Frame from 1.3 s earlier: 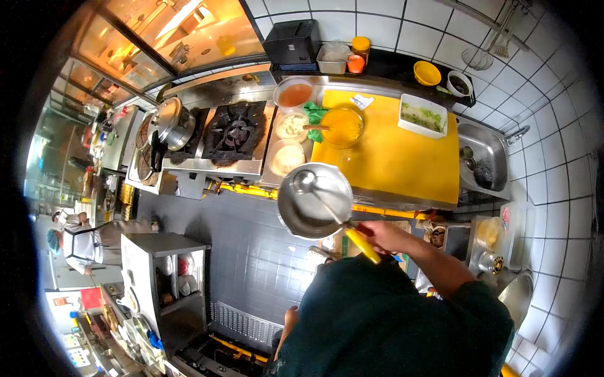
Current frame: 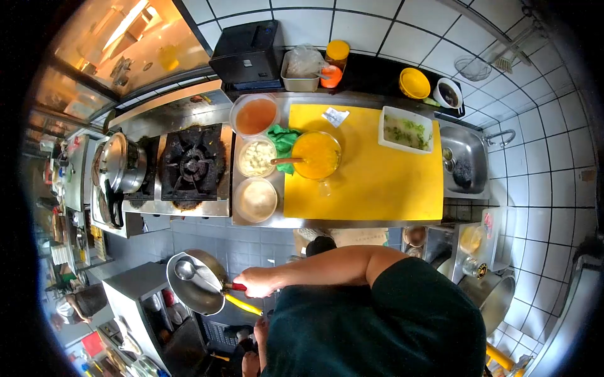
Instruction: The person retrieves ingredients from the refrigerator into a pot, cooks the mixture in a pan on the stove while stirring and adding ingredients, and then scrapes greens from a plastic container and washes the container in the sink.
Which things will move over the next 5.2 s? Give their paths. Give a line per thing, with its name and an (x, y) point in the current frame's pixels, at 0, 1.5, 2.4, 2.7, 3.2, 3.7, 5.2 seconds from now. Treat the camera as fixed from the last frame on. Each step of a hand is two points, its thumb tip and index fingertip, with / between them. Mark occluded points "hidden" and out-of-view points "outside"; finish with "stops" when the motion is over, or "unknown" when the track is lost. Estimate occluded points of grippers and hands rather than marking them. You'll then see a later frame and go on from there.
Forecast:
steel saucepan with red handle: (196, 282) (148, 318) (98, 284) (94, 282) (85, 289) (79, 313) (61, 246)
ladle with yellow handle: (217, 289) (158, 319) (103, 284) (98, 281) (85, 289) (85, 306) (63, 249)
left hand: (267, 319)/(263, 316) (263, 351)/(262, 350) (172, 321)/(173, 320) (108, 298)/(110, 299) (85, 286)/(88, 288) (84, 299)/(85, 300) (61, 255)/(63, 253)
right hand: (250, 293)/(245, 290) (173, 326)/(174, 324) (110, 287)/(111, 288) (103, 283)/(105, 284) (90, 285)/(90, 286) (77, 292)/(76, 298) (66, 245)/(67, 244)

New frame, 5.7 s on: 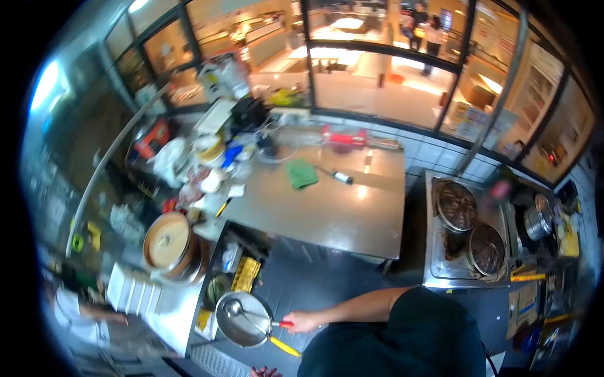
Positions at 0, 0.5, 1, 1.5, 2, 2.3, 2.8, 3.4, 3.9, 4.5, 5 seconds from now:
steel saucepan with red handle: (243, 319) outside outside outside outside (110, 374) (92, 325) (91, 309) (82, 321) (82, 331) (81, 340)
ladle with yellow handle: (263, 333) (211, 376) outside outside outside outside (105, 335) (99, 321) (96, 327) (94, 337) (86, 343)
grey fridge door with blue lining: (83, 344) (83, 344) (83, 344) (83, 344) (83, 344) (83, 344) (83, 344) hidden hidden (67, 306) (71, 287)
left hand: (250, 363)/(252, 357) outside outside outside outside outside unknown
right hand: (289, 332)/(290, 328) outside/(231, 375) outside outside outside outside (110, 339)/(112, 339) (106, 326)/(108, 326) (99, 328)/(100, 327) (95, 332)/(96, 332) (91, 340)/(93, 340)

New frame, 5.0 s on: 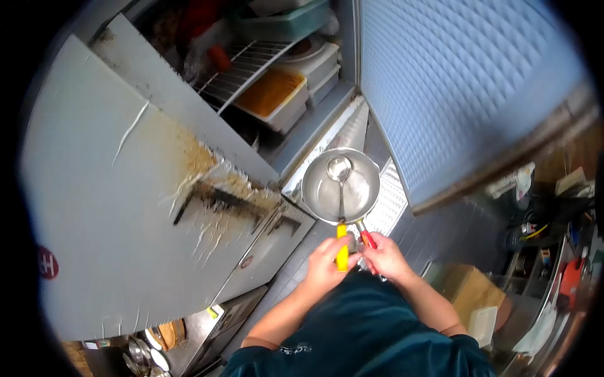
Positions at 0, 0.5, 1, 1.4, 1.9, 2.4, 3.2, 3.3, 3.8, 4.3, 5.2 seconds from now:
steel saucepan with red handle: (341, 186) (330, 121) (329, 99) (328, 94) (331, 90) (330, 105) (222, 340) (208, 343) (189, 328) stops
ladle with yellow handle: (342, 214) (309, 132) (294, 95) (280, 91) (268, 98) (341, 139) (233, 349) (217, 353) (197, 330) (201, 321) (201, 321)
left hand: (355, 256)/(349, 233) (312, 171)/(313, 152) (301, 121)/(304, 104) (272, 97)/(272, 95) (249, 105)/(252, 105) (354, 179)/(353, 160) (256, 345)/(247, 348) (241, 353)/(234, 355) (206, 327)/(202, 327) (220, 331)/(217, 333) (253, 72)/(246, 69)
right hand: (361, 247)/(359, 245) (356, 177)/(355, 175) (362, 146)/(359, 146) (363, 139)/(360, 138) (365, 135)/(362, 134) (372, 148)/(368, 147) (256, 328)/(257, 328) (239, 335)/(240, 335) (229, 318)/(226, 311) (325, 177)/(324, 175) (352, 111)/(348, 112)

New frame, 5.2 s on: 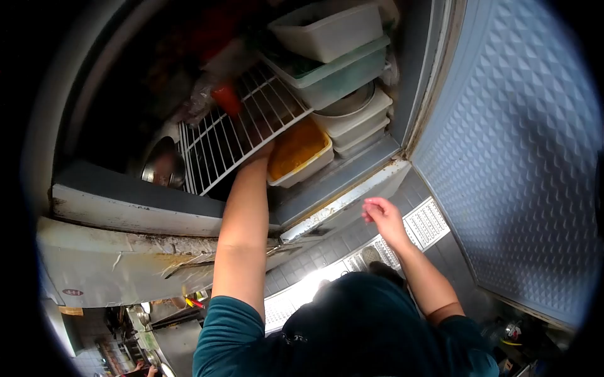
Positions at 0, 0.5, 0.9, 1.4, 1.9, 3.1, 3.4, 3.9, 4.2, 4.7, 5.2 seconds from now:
white plastic container lid: (269, 113) (266, 120) (262, 121) (283, 135) (286, 142) (293, 148) stops
orange carrot piece: (226, 99) (226, 99) (226, 99) (226, 99) (226, 99) (245, 12) (245, 5) (275, 1) hidden hidden hidden
left hand: (269, 120)/(264, 110) (266, 117)/(260, 107) (277, 122)/(271, 113) (293, 169)/(299, 143) (297, 174)/(303, 148) (251, 6)/(229, 6) (251, 3)/outside (252, 9)/(246, 6) (266, 207)/(249, 194) outside outside
right hand: (368, 207)/(365, 203) (356, 184)/(353, 179) (368, 187)/(365, 182) (336, 146)/(334, 148) (327, 140)/(328, 143) (400, 161)/(406, 148) (410, 173)/(415, 162) (382, 149)/(384, 135) (305, 217)/(304, 209) outside outside

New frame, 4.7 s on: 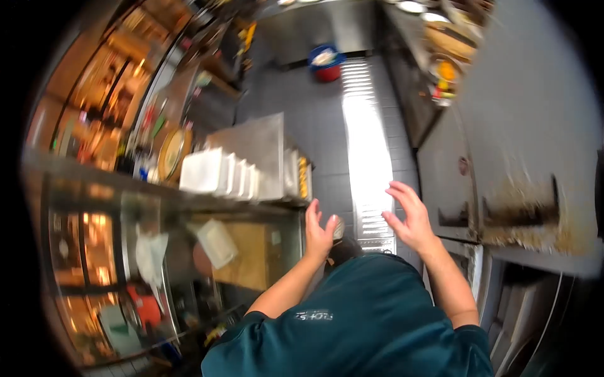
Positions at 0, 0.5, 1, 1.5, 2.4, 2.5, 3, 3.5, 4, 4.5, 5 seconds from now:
grey fridge door with blue lining: outside outside outside outside outside outside outside outside outside outside (535, 357)
grey fridge door with blue lining: (533, 141) (533, 141) (533, 141) (533, 141) (533, 141) (533, 141) (533, 141) (533, 141) (533, 141) (558, 102) (410, 28)
stack of white lidded containers: (217, 174) (217, 174) (230, 184) (257, 190) (536, 323) (550, 347) hidden hidden hidden hidden hidden
left hand: (333, 218)/(315, 201) (218, 200)/(227, 191) (236, 204)/(240, 201) unknown
right hand: (387, 213)/(390, 191) (238, 143)/(238, 153) (236, 160)/(244, 168) (278, 173)/(278, 172) (503, 367)/(502, 351) outside/(517, 366) unknown

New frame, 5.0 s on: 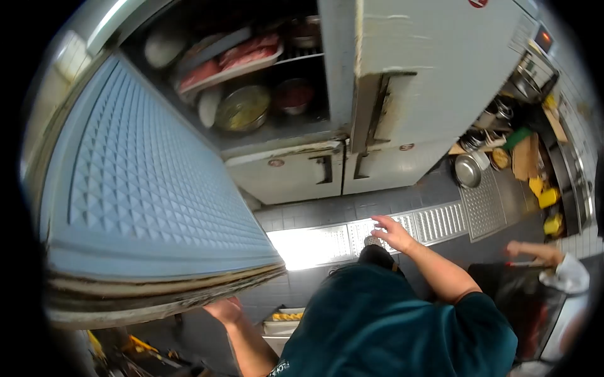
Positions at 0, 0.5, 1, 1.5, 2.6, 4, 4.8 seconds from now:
grey fridge door with blue lining: (151, 193) (137, 202) (144, 202) (145, 175) (134, 198) hidden (139, 184)
small steel bowl of red meat: (293, 96) (293, 96) (291, 94) (303, 92) (282, 7) (300, 17) (300, 17)
large steel bowl of yellow food: (243, 108) (243, 108) (243, 108) (243, 108) (243, 108) (201, 85) (212, 6)
left hand: (198, 294)/(193, 273) (175, 311)/(166, 296) (192, 325)/(186, 312) (195, 288)/(188, 295) (199, 306)/(189, 311) unknown
right hand: (372, 233)/(373, 218) (316, 192)/(318, 187) (304, 103)/(302, 107) (305, 103)/(310, 103) (289, 3)/(286, 1) (258, 70)/(252, 80) outside

